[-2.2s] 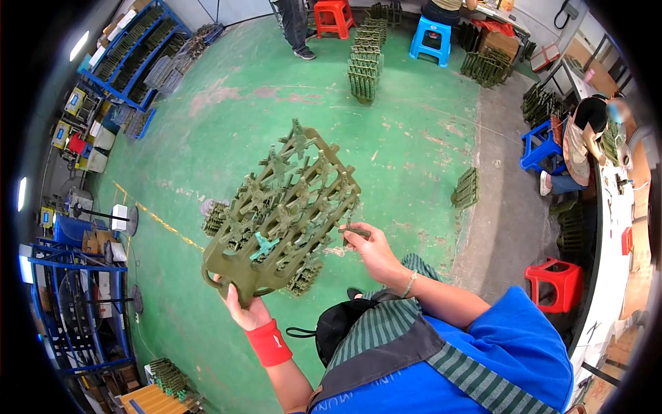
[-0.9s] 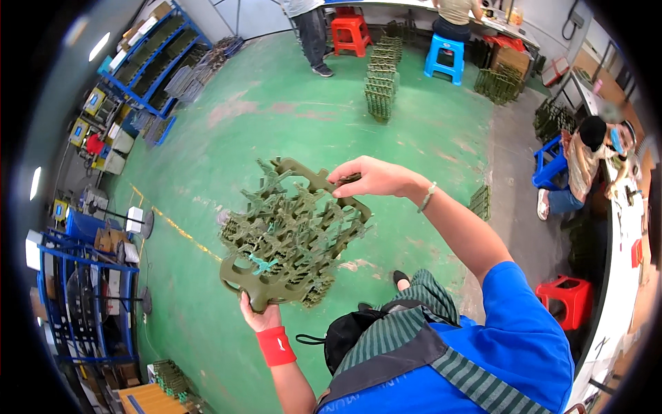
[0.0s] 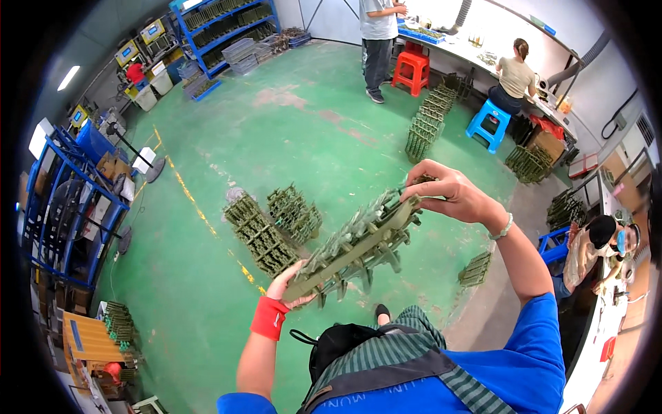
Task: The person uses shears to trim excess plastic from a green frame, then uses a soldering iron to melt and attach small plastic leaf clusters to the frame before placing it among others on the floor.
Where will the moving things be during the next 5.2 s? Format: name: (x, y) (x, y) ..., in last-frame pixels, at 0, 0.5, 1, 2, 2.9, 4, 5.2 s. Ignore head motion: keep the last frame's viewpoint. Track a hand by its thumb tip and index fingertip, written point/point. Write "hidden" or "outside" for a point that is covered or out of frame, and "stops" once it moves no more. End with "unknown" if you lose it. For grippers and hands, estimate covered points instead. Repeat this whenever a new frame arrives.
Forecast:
olive green frame with small cross-shaped parts: (354, 248) (351, 234) (344, 236) (345, 229) (338, 240) (342, 249) (342, 257)
bunch of small dark green plastic pieces: (427, 181) (435, 200) (430, 221) (438, 234) (429, 247) (428, 257) (419, 268)
left hand: (293, 265)/(309, 261) (283, 260)/(278, 251) (278, 267)/(261, 237) (258, 251)/(246, 235) (254, 255)/(241, 239) (269, 258)/(254, 240) (274, 263)/(263, 243)
right hand: (419, 207)/(405, 196) (419, 203)/(414, 194) (413, 227)/(409, 228) (419, 238)/(418, 231) (411, 251)/(410, 243) (412, 260)/(411, 254) (404, 271)/(404, 263)

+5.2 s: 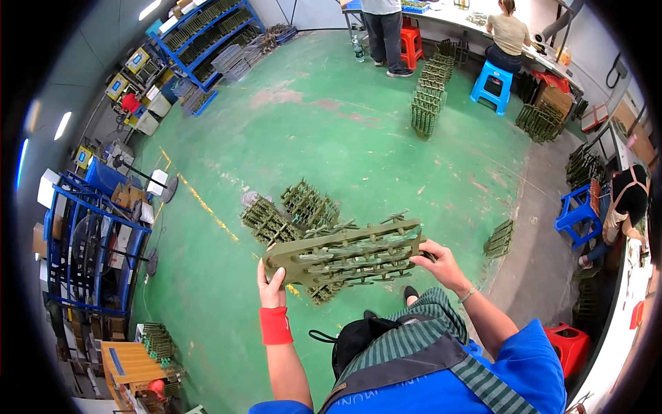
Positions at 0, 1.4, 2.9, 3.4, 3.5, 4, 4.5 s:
olive green frame with small cross-shaped parts: (348, 256) (370, 227) (353, 228) (353, 228) (353, 228) hidden hidden
olive green frame with small cross-shaped parts: (323, 215) (323, 215) (314, 216) (310, 212) (300, 206) (267, 204) (281, 231)
left hand: (282, 271)/(269, 253) (303, 313)/(305, 310) (374, 360)/(375, 361) (367, 372)/(367, 373) (348, 366)/(346, 366) (281, 254)/(281, 248) (255, 274)/(243, 263)
right hand: (412, 261)/(412, 253) (391, 220)/(392, 217) (324, 208)/(322, 208) (325, 200)/(322, 200) (317, 194)/(313, 194) (270, 170)/(274, 162) (333, 195)/(332, 194)

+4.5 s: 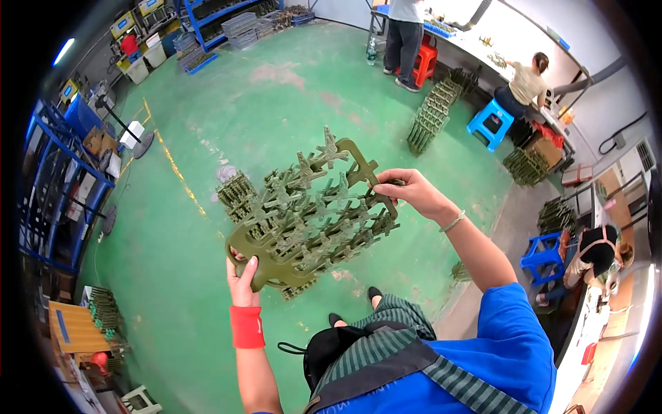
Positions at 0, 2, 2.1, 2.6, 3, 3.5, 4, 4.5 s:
olive green frame with small cross-shaped parts: (312, 215) (354, 215) (360, 213) (346, 215) (337, 219) (342, 218) (303, 214) (316, 226)
bunch of small dark green plastic pieces: hidden (475, 209) (474, 199) (448, 167) (421, 159) (420, 152) (432, 219) (429, 221)
left hand: (253, 260)/(238, 244) (281, 263)/(263, 229) (298, 273)/(283, 235) (306, 282)/(292, 253) (303, 278)/(291, 248) (329, 293)/(314, 270) (329, 314)/(311, 298) (334, 321)/(310, 311)
right hand: (378, 190)/(372, 188) (459, 212)/(455, 203) (461, 201)/(454, 191) (439, 170)/(428, 165) (410, 165)/(399, 161) (410, 158)/(398, 152) (413, 220)/(415, 205) (407, 217)/(413, 203)

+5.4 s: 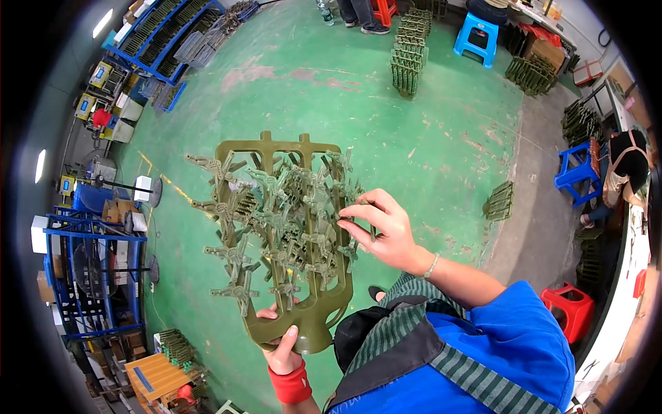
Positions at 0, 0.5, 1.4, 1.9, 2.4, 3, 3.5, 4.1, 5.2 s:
olive green frame with small cross-shaped parts: (287, 236) (294, 241) (292, 241) (293, 243) (286, 248) (291, 248) (294, 244) (301, 242) (312, 245)
bunch of small dark green plastic pieces: (373, 230) (370, 227) (371, 223) (365, 225) (378, 215) (398, 226) (405, 237) (358, 265) (368, 220)
left hand: (296, 330)/(274, 313) (289, 327)/(271, 306) (295, 321)/(275, 303) (293, 315)/(275, 298) (285, 318)/(269, 302) (291, 323)/(274, 306) (292, 326)/(277, 309) (297, 326)/(281, 310) (301, 328)/(285, 310)
right hand: (346, 225)/(348, 214) (342, 227)/(345, 214) (344, 234)/(359, 221) (344, 230)/(359, 230) (373, 217)/(368, 217) (390, 235)/(376, 223) (394, 224)/(380, 226) (337, 255)/(318, 241) (345, 204)/(334, 192)

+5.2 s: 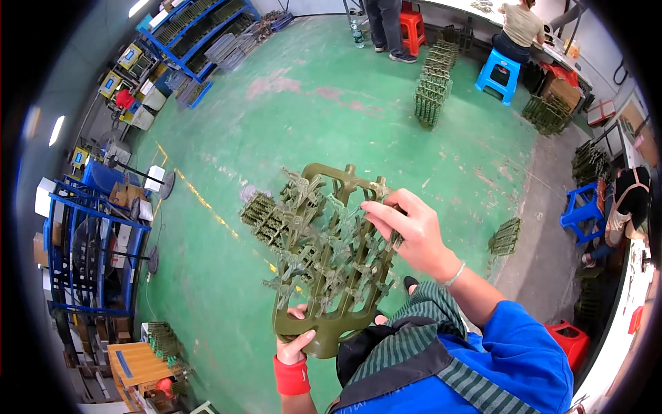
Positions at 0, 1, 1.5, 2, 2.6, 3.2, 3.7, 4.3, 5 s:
olive green frame with small cross-shaped parts: (333, 256) (340, 255) (338, 255) (337, 253) (339, 262) (338, 268) (330, 262) (323, 258) (302, 253)
bunch of small dark green plastic pieces: (396, 236) (356, 283) (355, 307) (340, 301) (353, 288) (355, 261) (375, 253) (378, 258) (389, 245)
left hand: (312, 334)/(298, 315) (322, 332)/(310, 314) (326, 330)/(314, 312) (328, 331)/(316, 313) (327, 334)/(315, 317) (325, 336)/(315, 321) (326, 335)/(314, 320) (321, 332)/(308, 322) (305, 335)/(295, 326)
right hand: (377, 219)/(370, 206) (334, 268)/(323, 254) (331, 293)/(324, 284) (311, 281)/(299, 267) (325, 261)/(316, 247) (327, 237)/(318, 224) (337, 239)/(343, 227) (342, 253)/(345, 235) (353, 250)/(345, 235)

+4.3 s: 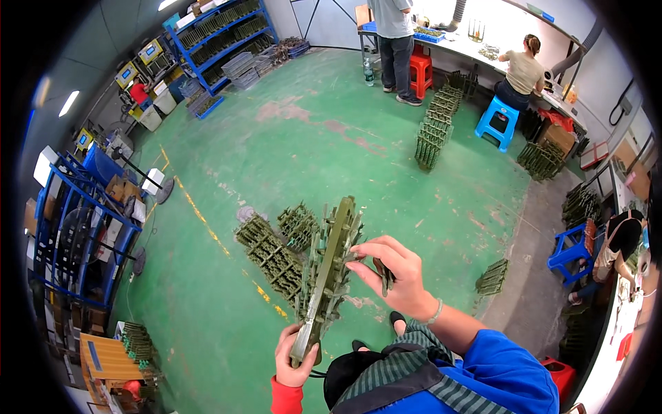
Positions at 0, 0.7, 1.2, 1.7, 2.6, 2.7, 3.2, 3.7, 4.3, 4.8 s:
olive green frame with small cross-shaped parts: (327, 277) (307, 270) (303, 271) (311, 275) (306, 281) (309, 282) (310, 288) (315, 288) (321, 288) (322, 288)
bunch of small dark green plastic pieces: (385, 274) (395, 264) (393, 271) (370, 267) (393, 239) (385, 233) (387, 237) (390, 236) (390, 241) (374, 242)
left hand: (317, 347)/(306, 336) (301, 348)/(295, 338) (297, 348)/(291, 340) (300, 348)/(297, 337) (305, 348)/(292, 339) (306, 349)/(293, 340) (300, 355)/(292, 347) (304, 352)/(295, 342) (310, 353)/(298, 340) (310, 353)/(300, 339)
right hand: (353, 268)/(359, 251) (363, 266)/(357, 252) (376, 263)/(360, 254) (345, 266)/(349, 259) (376, 236)/(361, 228) (368, 229)/(352, 221) (369, 231)/(356, 235) (370, 229)/(358, 234) (370, 238)/(359, 232) (353, 244)/(352, 242)

